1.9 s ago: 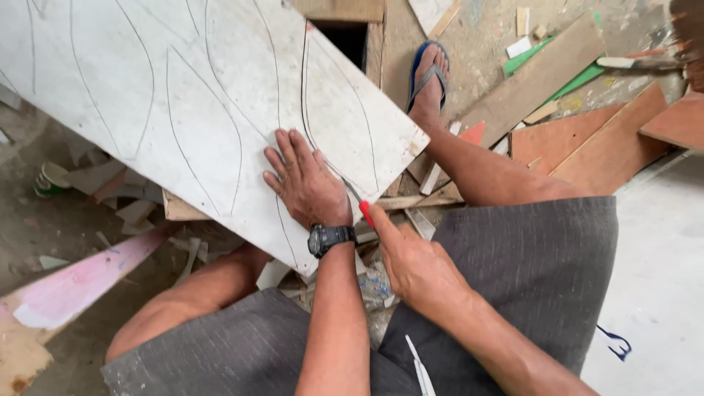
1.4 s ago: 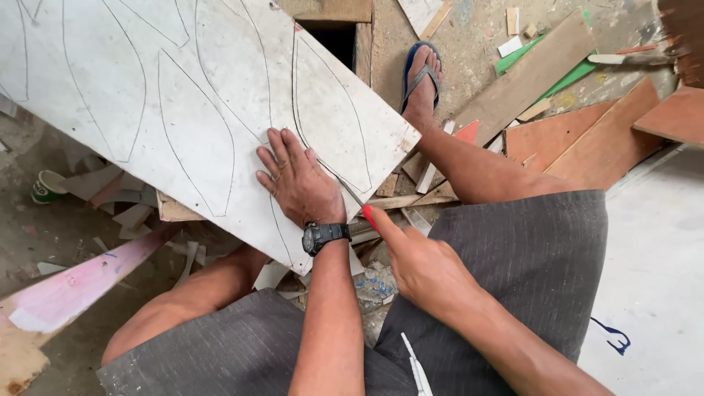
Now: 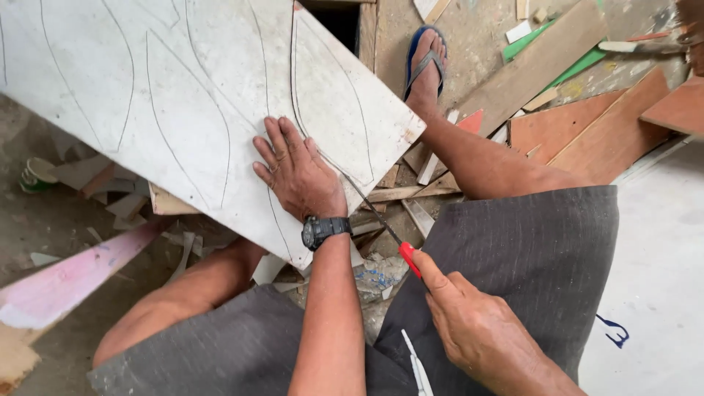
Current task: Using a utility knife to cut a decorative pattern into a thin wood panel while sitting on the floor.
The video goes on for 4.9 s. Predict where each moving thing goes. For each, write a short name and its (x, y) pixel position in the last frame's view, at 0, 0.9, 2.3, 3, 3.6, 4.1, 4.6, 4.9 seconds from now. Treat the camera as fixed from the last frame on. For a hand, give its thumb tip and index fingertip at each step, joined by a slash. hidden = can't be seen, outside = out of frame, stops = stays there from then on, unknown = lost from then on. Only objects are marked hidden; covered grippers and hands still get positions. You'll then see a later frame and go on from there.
red-handled utility knife: (407, 254) (385, 217) (414, 240) (410, 234) (411, 238) (377, 205) (367, 187) (377, 205)
white wood panel with leaf outlines: (215, 93) (214, 89) (221, 86) (216, 80) (203, 76) (207, 82) (200, 54) (206, 71)
left hand: (309, 139)/(284, 112) (309, 135)/(284, 111) (312, 139)/(288, 116) (310, 133)/(285, 108) (303, 127)/(278, 106) (303, 127)/(277, 105) (325, 141)/(301, 112) (318, 135)/(296, 108)
right hand: (432, 298)/(417, 242) (411, 259)/(390, 211) (435, 285)/(416, 234) (433, 279)/(414, 228) (437, 281)/(414, 229) (398, 236)/(381, 194) (381, 221)/(371, 180) (392, 238)/(380, 193)

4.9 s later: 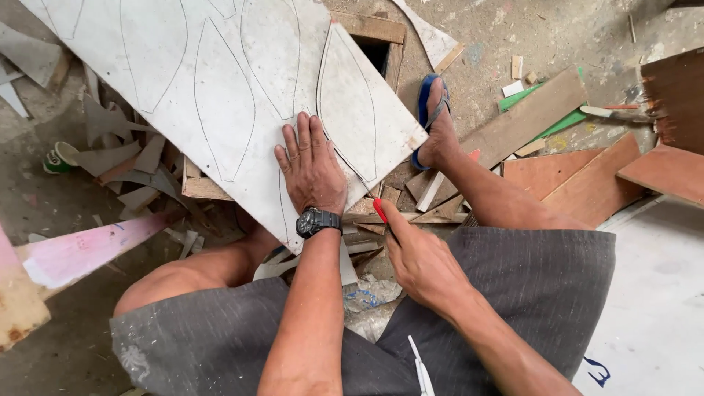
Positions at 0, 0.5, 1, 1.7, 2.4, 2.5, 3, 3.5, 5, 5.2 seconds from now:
red-handled utility knife: (380, 208) (372, 204) (412, 240) (378, 203) (378, 202) (376, 201) (368, 192) (361, 178) (376, 203) (396, 227)
white wood panel with leaf outlines: (236, 72) (232, 82) (242, 79) (242, 77) (257, 99) (254, 98) (259, 102) (262, 98) (264, 109) (265, 109)
left hand: (328, 143)/(312, 116) (326, 145)/(313, 118) (327, 143)/(314, 115) (328, 146)/(316, 116) (329, 144)/(316, 117) (331, 144)/(314, 117) (334, 148)/(316, 120) (330, 157)/(321, 121) (328, 159)/(324, 124) (328, 160)/(324, 126)
right hand: (392, 239)/(383, 198) (390, 234)/(378, 196) (424, 278)/(411, 232) (393, 234)/(382, 195) (388, 235)/(381, 195) (386, 232)/(380, 192) (379, 226)/(374, 185) (366, 210)/(363, 172) (384, 235)/(378, 192) (408, 262)/(401, 217)

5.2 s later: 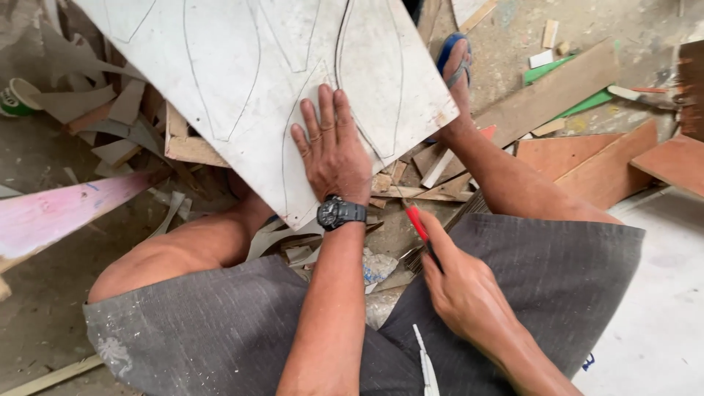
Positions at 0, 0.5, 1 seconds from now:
red-handled utility knife: (416, 219) (400, 184) (415, 214)
white wood panel with leaf outlines: (269, 64) (258, 32) (246, 22)
left hand: (338, 133)/(339, 92) (340, 127)/(338, 87) (340, 118)/(333, 82)
right hand: (426, 260)/(422, 208) (412, 221)/(405, 174) (430, 254)/(422, 204)

